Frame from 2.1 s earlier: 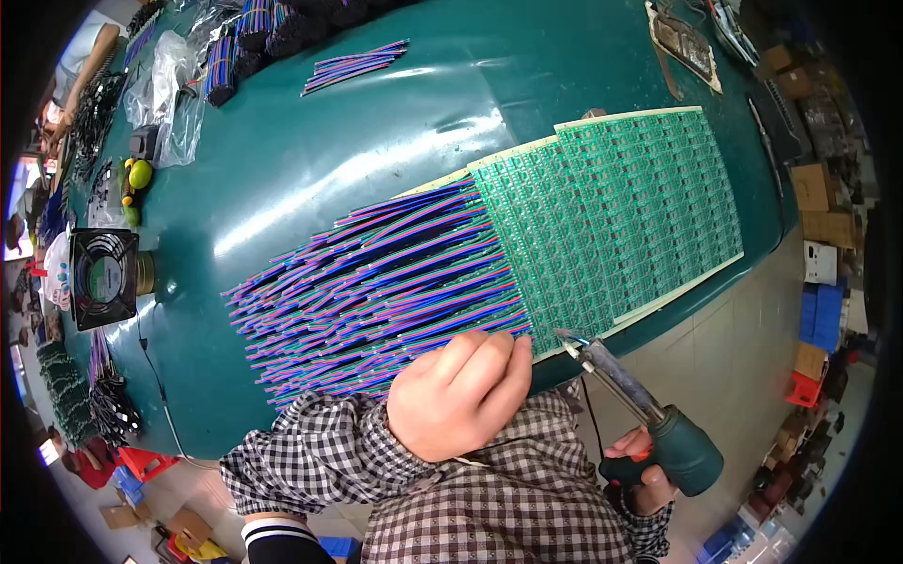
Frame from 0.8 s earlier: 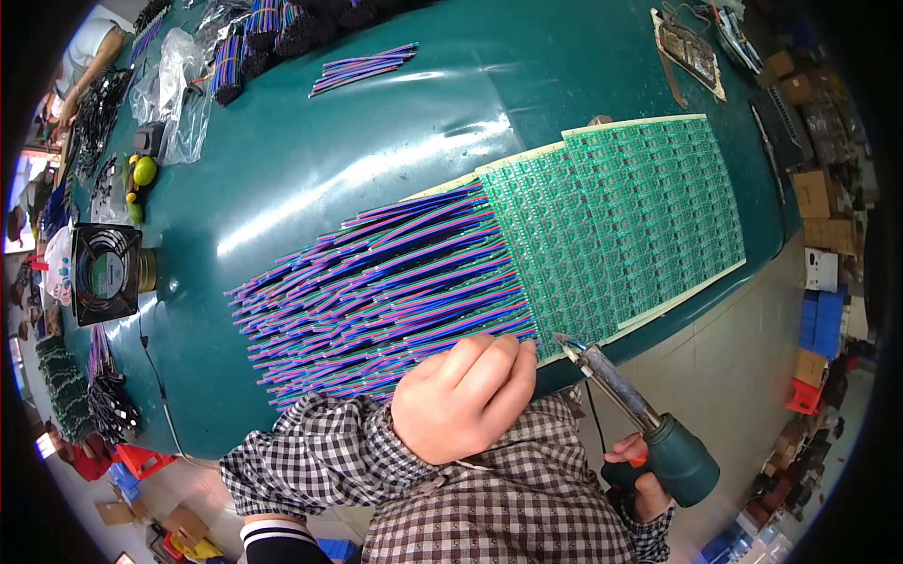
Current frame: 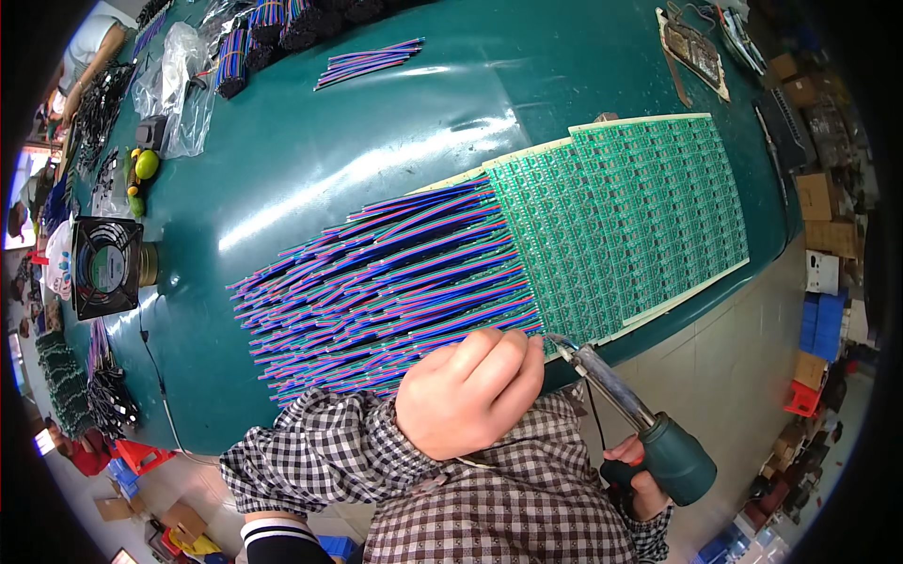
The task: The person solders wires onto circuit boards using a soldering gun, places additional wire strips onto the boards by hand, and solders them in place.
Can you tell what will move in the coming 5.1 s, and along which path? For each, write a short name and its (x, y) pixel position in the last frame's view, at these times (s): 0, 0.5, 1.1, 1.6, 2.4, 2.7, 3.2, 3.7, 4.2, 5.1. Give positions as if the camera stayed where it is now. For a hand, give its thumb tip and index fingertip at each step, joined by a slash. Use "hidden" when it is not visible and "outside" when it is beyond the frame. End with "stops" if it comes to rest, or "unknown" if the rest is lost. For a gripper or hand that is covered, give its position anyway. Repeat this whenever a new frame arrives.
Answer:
green soldering gun: (662, 434) (660, 435) (666, 435) (659, 437) (661, 441) (659, 441) (658, 441) (664, 442) (715, 369) (754, 307)
left hand: (510, 379)/(532, 345) (510, 375)/(538, 344) (512, 379)/(539, 344) (510, 375)/(538, 344) (507, 377)/(537, 343) (506, 379)/(535, 342) (504, 380)/(535, 345) (506, 379)/(534, 346) (504, 381)/(534, 343) (388, 113)/(376, 106)
right hand: (622, 480)/(644, 426) (616, 483)/(642, 428) (628, 481)/(640, 431) (615, 483)/(649, 423) (618, 489)/(641, 429) (616, 486)/(646, 425) (615, 487)/(639, 431) (624, 488)/(642, 433) (722, 410)/(684, 363) (759, 327)/(728, 303)

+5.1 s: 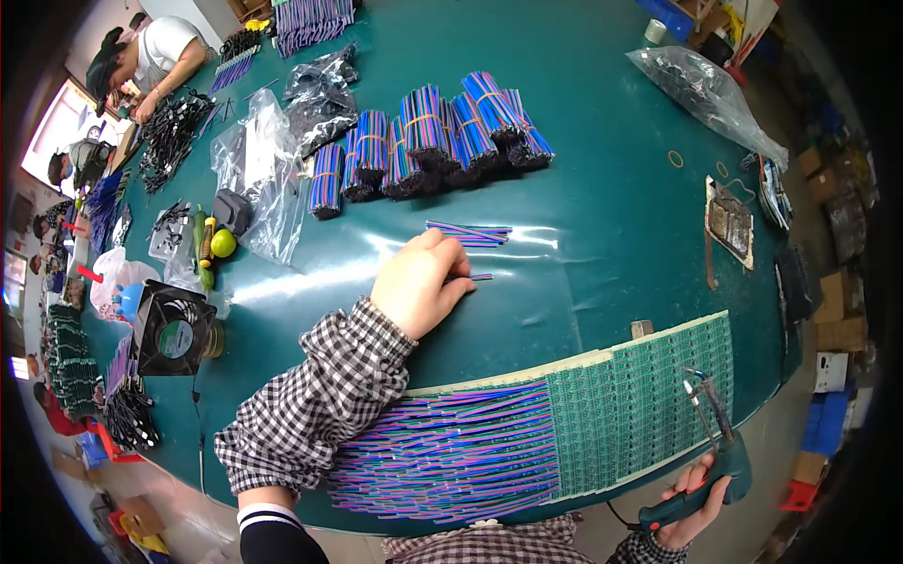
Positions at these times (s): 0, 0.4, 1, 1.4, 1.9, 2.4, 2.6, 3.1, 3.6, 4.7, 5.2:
green soldering gun: (728, 454) (721, 455) (706, 479) (694, 500) (660, 539) (644, 547) (642, 548) (632, 548) stops
multicolored wire strip: (478, 278) (474, 282) (540, 450) (543, 482) (546, 484) stops
left hand: (463, 279)/(453, 271) (457, 276)/(450, 271) (496, 464)/(523, 448) (521, 509)/(549, 486) (525, 506)/(548, 490) (526, 508)/(548, 491) (527, 515)/(547, 490) (528, 513)/(547, 492) stops
right hand: (729, 469)/(708, 450) (723, 475)/(700, 457) (709, 504)/(683, 478) (695, 532)/(668, 503) outside/(635, 536) outside/(613, 554) outside/(617, 541) outside/(615, 541) outside/(612, 547) outside/(620, 544) outside/(605, 552)

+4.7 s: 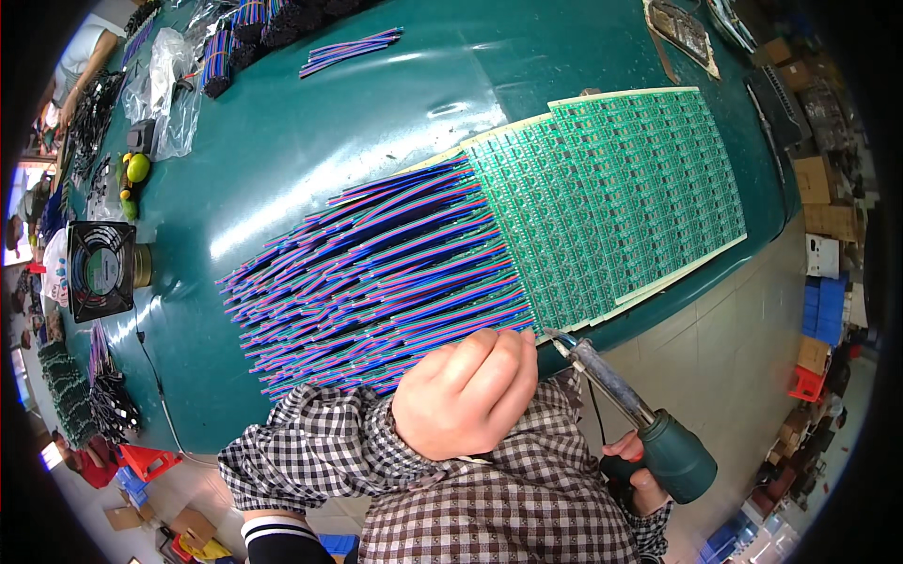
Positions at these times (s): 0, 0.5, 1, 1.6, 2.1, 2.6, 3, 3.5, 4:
right hand: (619, 478)/(643, 420) (610, 478)/(627, 433) (621, 480)/(649, 418) (621, 482)/(644, 420) (621, 479)/(624, 439) (607, 481)/(618, 442) (623, 481)/(640, 423) stops

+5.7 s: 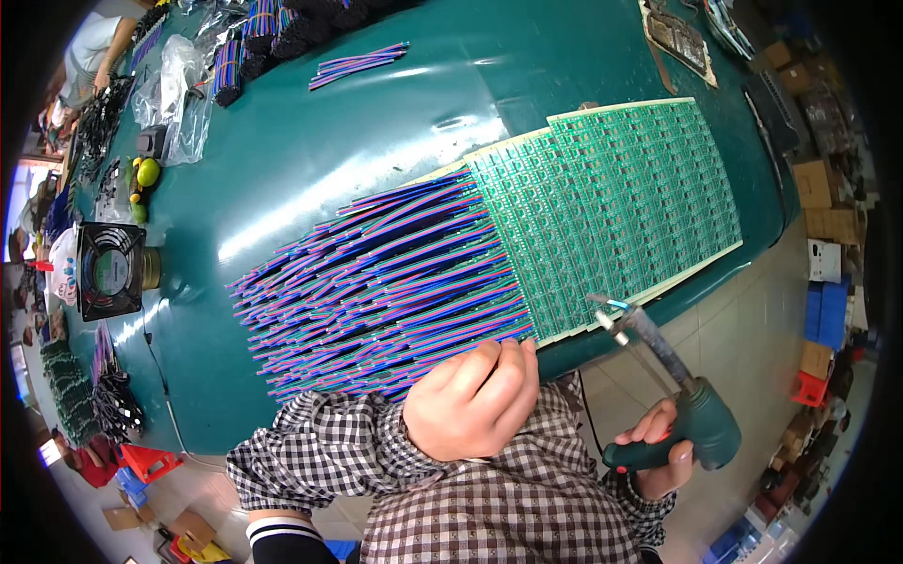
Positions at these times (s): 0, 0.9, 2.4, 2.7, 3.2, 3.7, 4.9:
green soldering gun: (697, 400) (743, 207) (763, 257) (793, 248) (765, 237) (738, 247) (672, 297)
multicolored wire strip: hidden hidden (364, 78) (352, 98) (421, 137) (481, 177) (477, 183)
left hand: (506, 373)/(525, 347) (375, 99)/(373, 90) (352, 87)/(361, 77) (336, 114)/(339, 109) (450, 219)/(469, 168) (459, 229)/(477, 175) (464, 226)/(478, 184)
right hand: (679, 454)/(653, 406) (771, 276)/(737, 255) (773, 279)/(735, 255) (801, 278)/(764, 241) (774, 267)/(733, 231) (747, 295)/(703, 255) (641, 352)/(646, 313)

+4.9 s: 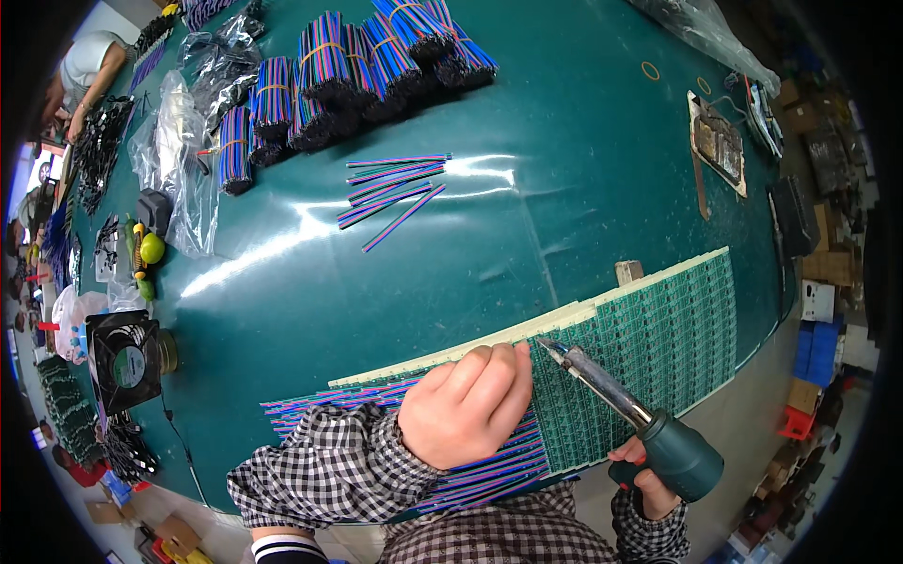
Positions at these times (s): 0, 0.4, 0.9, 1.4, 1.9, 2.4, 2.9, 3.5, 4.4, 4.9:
right hand: (628, 479)/(640, 433) (620, 482)/(642, 425) (619, 481)/(641, 429) (623, 484)/(639, 431) (623, 483)/(638, 436) (631, 474)/(628, 451) stops

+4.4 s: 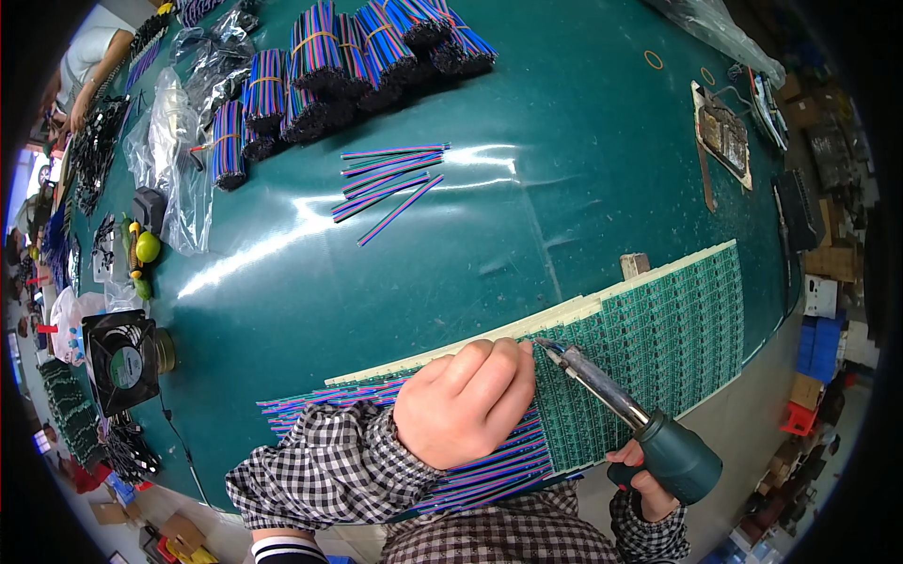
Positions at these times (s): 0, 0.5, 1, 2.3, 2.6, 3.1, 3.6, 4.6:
green soldering gun: (660, 431) (669, 431) (662, 435) (667, 438) (665, 439) (662, 439) (659, 439) (682, 431)
right hand: (630, 476)/(630, 449) (639, 476)/(633, 450) (625, 486)/(641, 437) (612, 492)/(645, 437) (619, 491)/(644, 437) (617, 489)/(635, 446) (611, 489)/(639, 439) (655, 480)/(652, 422)

